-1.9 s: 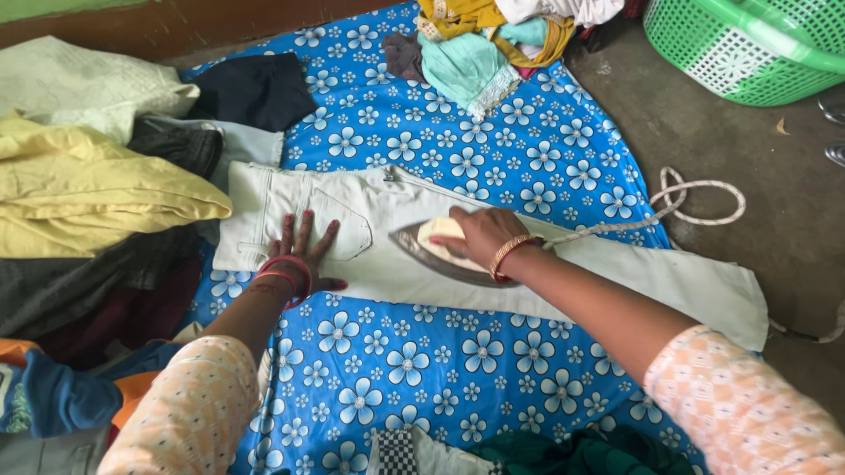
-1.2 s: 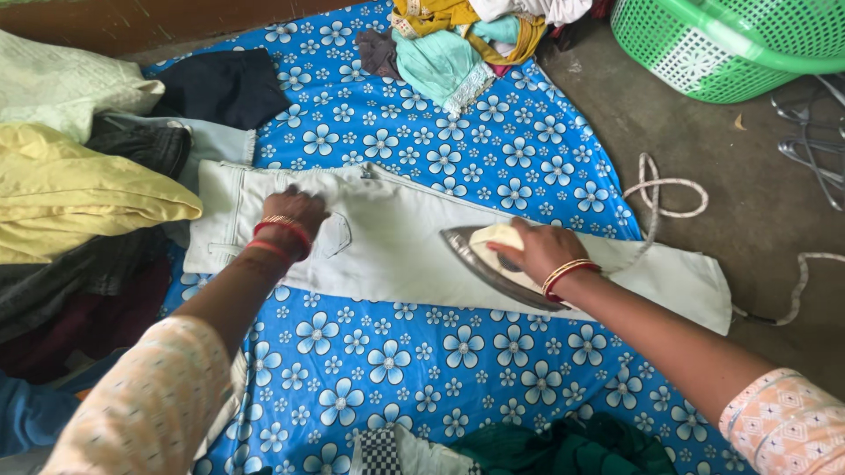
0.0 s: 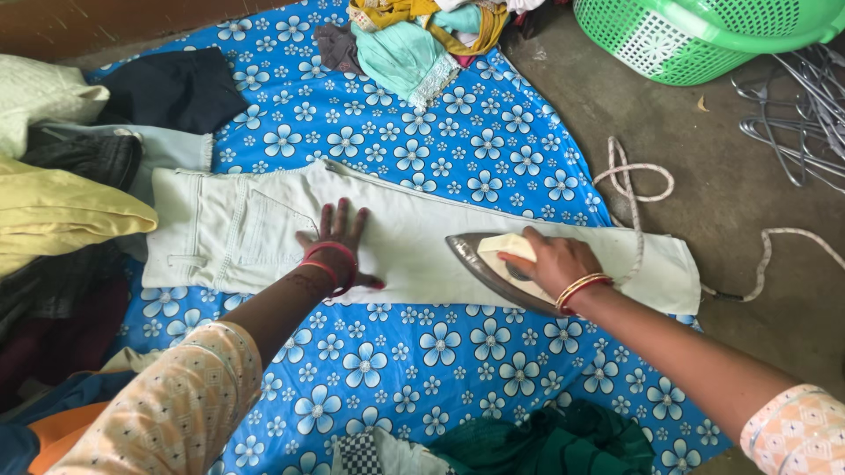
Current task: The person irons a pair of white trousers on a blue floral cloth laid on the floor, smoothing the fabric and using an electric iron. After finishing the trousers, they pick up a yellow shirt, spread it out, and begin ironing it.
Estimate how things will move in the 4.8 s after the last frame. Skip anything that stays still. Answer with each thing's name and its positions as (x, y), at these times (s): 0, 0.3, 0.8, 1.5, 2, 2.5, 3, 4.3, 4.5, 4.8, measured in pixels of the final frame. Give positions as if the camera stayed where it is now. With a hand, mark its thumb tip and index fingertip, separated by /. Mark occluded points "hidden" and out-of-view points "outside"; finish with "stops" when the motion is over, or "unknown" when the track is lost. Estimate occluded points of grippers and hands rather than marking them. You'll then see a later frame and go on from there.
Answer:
cream electric iron: (508, 270) (568, 269) (627, 280) (598, 255) (413, 258) (401, 247) (381, 230) (373, 236) (374, 246) (389, 247)
left hand: (382, 285)/(361, 211) (365, 305)/(354, 222) (365, 305)/(356, 224) (315, 294)/(261, 222) (315, 297)/(264, 228) (313, 304)/(267, 228) (311, 302)/(265, 223) (262, 318)/(249, 237) stops
right hand: (503, 260)/(526, 235) (557, 243)/(586, 227) (624, 264)/(653, 250) (599, 237)/(621, 216) (399, 252)/(419, 226) (430, 249)/(420, 213) (405, 235)/(388, 190) (397, 239)/(377, 196) (393, 248)/(370, 206) (416, 246)/(390, 209)

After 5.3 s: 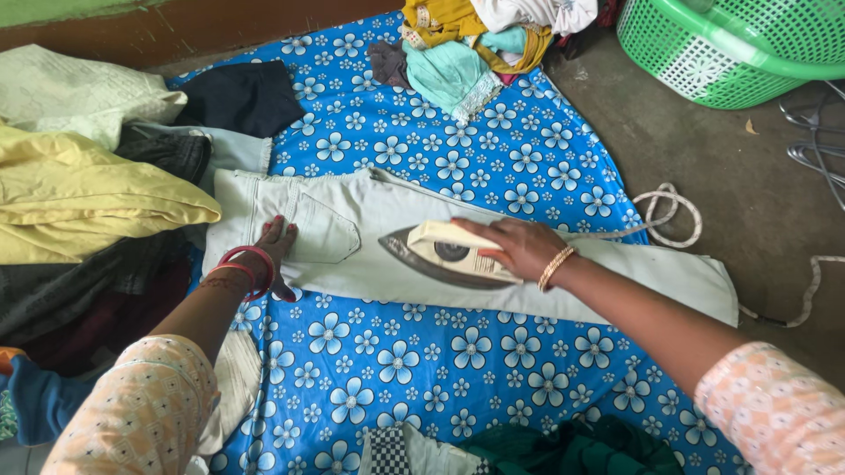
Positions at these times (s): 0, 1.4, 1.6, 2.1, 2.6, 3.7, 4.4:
cream electric iron: (449, 255) (590, 263) (625, 279) (652, 287) (668, 292) (717, 269) (768, 268)
right hand: (480, 259)/(457, 222) (618, 269)/(619, 222) (653, 286)/(658, 239) (686, 299)/(694, 271) (707, 307)/(720, 293) (732, 260)/(751, 260) (779, 256)/(785, 258)

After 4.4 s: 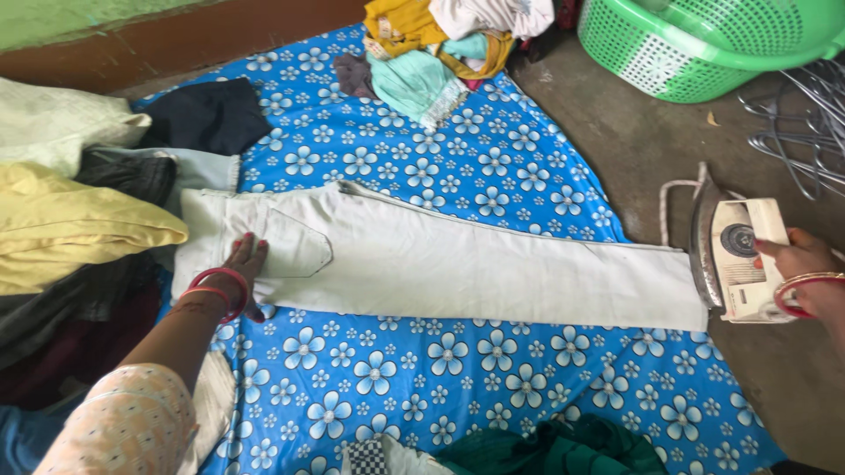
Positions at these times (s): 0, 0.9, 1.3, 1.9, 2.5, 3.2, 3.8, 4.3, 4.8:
cream electric iron: (739, 253) (654, 161) (624, 157) (623, 181) stops
white trousers: (422, 263) (422, 263) (414, 258) (426, 272) (339, 235) (384, 297) (391, 277) (374, 265) (385, 258)
left hand: (259, 322)/(262, 239) (259, 223)/(253, 191) (307, 219)/(305, 184) (267, 245)/(274, 230) (196, 296)/(211, 270) (188, 317)/(136, 329) (193, 334)/(151, 327) (134, 356)/(126, 344) (178, 335)/(142, 334)
right hand: (753, 240)/(760, 241) (625, 197)/(655, 162) (603, 203)/(615, 171) (594, 293)/(590, 264) (607, 230)/(570, 195) (556, 233)/(596, 228) (562, 153)/(572, 109) (552, 249)/(519, 225) (585, 231)/(576, 197)

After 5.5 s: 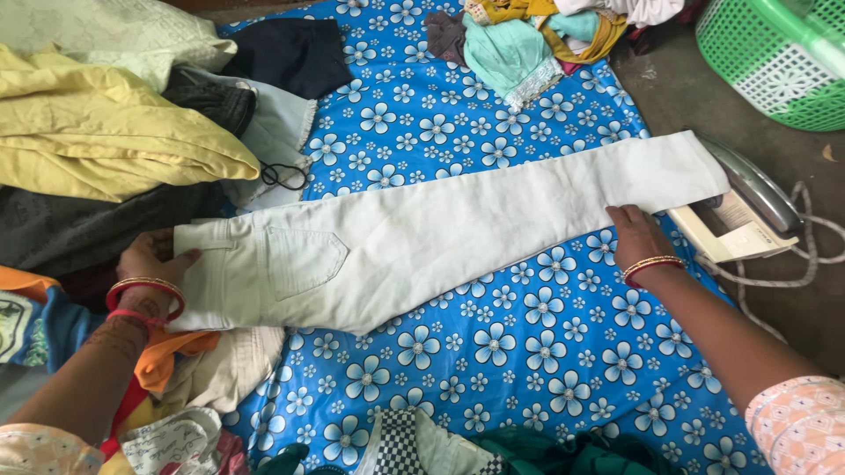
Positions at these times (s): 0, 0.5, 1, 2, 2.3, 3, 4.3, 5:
cream electric iron: (739, 208) (739, 208) (747, 195) (593, 241) (533, 223) (561, 233) (554, 223) (584, 200)
left hand: (197, 248)/(174, 234) (356, 347)/(365, 280) (361, 344)/(372, 275) (357, 353)/(376, 276) (360, 346)/(366, 281) (439, 264)/(433, 205) stops
right hand: (630, 240)/(614, 207) (660, 241)/(672, 220) (669, 219)/(689, 204) (583, 219)/(599, 213) (529, 207)/(558, 205) (579, 161)/(579, 154) (557, 220)/(575, 193) (586, 172)/(615, 166)

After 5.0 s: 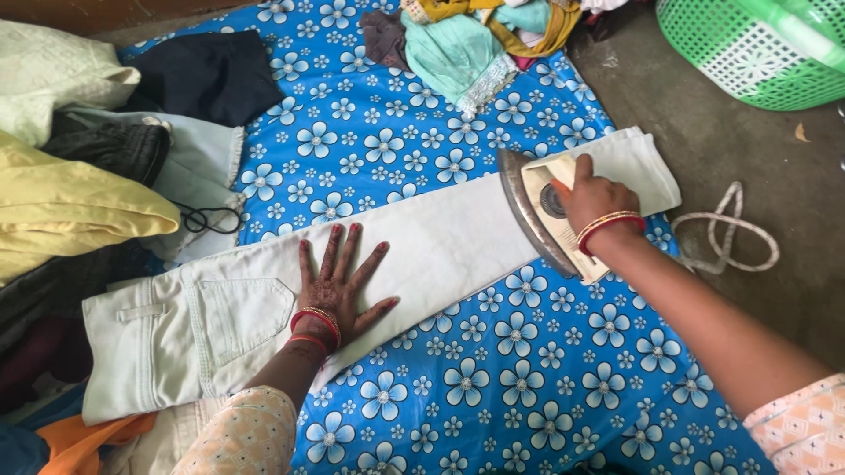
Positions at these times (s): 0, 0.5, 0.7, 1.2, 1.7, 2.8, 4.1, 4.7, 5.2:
cream electric iron: (554, 211) (576, 203) (576, 194) (600, 185) (623, 191) (657, 205) (392, 280) (377, 283) (361, 303)
left hand: (396, 301)/(384, 241) (394, 300)/(382, 242) (394, 301)/(382, 242) (395, 302)/(384, 242) (397, 302)/(385, 242) (397, 304)/(385, 245) (196, 390)/(176, 330) (201, 384)/(180, 326) (201, 386)/(181, 328)
right hand: (554, 184)/(585, 174) (577, 174)/(611, 167) (579, 162)/(613, 150) (601, 151)/(633, 148) (628, 159)/(662, 152) (667, 174)/(709, 165) (361, 279)/(402, 246) (350, 294)/(384, 256) (339, 330)/(360, 282)

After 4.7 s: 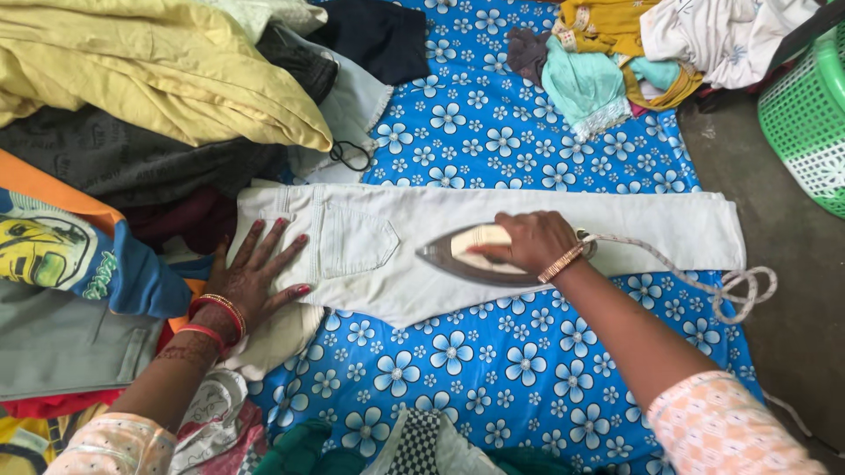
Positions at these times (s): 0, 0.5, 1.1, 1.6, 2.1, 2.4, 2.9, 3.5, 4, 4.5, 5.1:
cream electric iron: (485, 255) (472, 267) (486, 233) (449, 244) (387, 256) (386, 257) (526, 293) (712, 379) (736, 368) (744, 390) (682, 378)
left hand: (305, 296)/(305, 240) (305, 298)/(304, 241) (262, 228)/(222, 201) (256, 198)/(247, 200) (254, 198)/(238, 195) (252, 203)/(237, 200) (267, 212)/(232, 204) (257, 248)/(249, 240) (229, 234)/(219, 236) (306, 137)/(277, 120) (528, 321)/(512, 261)
right hand: (472, 253)/(502, 233) (462, 279)/(479, 247) (472, 221)/(507, 207) (438, 230)/(466, 215) (372, 247)/(409, 233) (365, 251)/(398, 236) (523, 289)/(542, 269) (723, 385)/(748, 374) (710, 376)/(737, 368) (684, 377)/(713, 368) (618, 374)/(639, 353)

